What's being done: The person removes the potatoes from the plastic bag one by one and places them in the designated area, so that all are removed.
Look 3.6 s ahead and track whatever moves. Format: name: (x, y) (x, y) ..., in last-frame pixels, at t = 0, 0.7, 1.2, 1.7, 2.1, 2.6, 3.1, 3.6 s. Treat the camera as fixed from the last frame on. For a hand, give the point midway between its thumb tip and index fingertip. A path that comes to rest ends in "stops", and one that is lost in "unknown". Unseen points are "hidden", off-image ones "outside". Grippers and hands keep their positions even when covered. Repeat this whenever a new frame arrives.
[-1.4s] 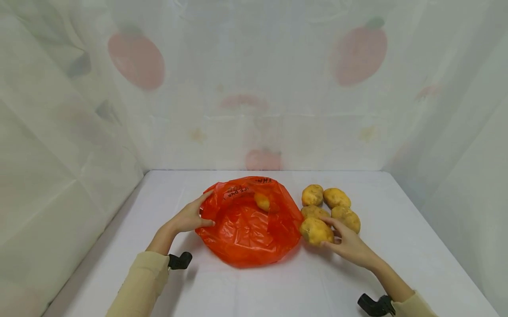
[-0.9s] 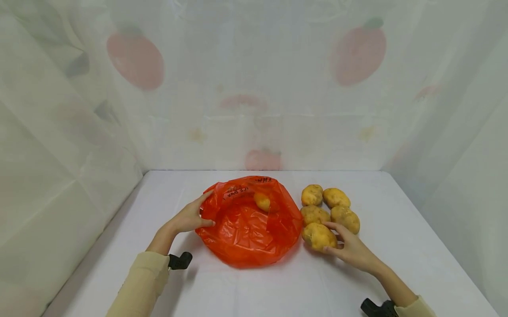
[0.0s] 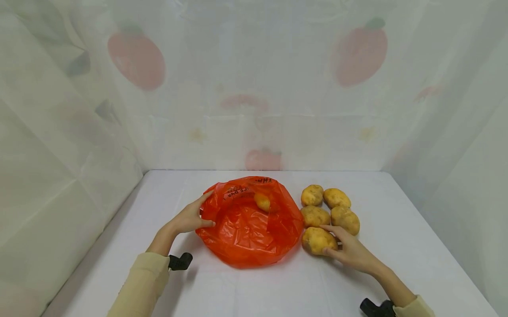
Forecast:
right hand: (316, 240) (320, 238) (324, 230) (312, 216) (295, 211) (276, 201) (261, 197) (258, 197)

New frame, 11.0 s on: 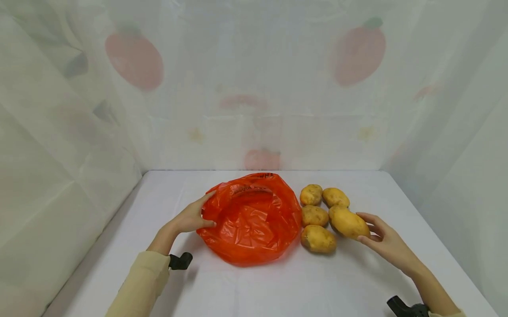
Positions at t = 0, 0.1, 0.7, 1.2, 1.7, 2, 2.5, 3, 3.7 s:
smooth oval yellow potato: (348, 223) (352, 227) (356, 242) (356, 247) stops
right hand: (352, 227) (354, 230) (356, 244) (355, 250) (356, 252) (354, 251) (352, 251) (352, 251) (353, 244)

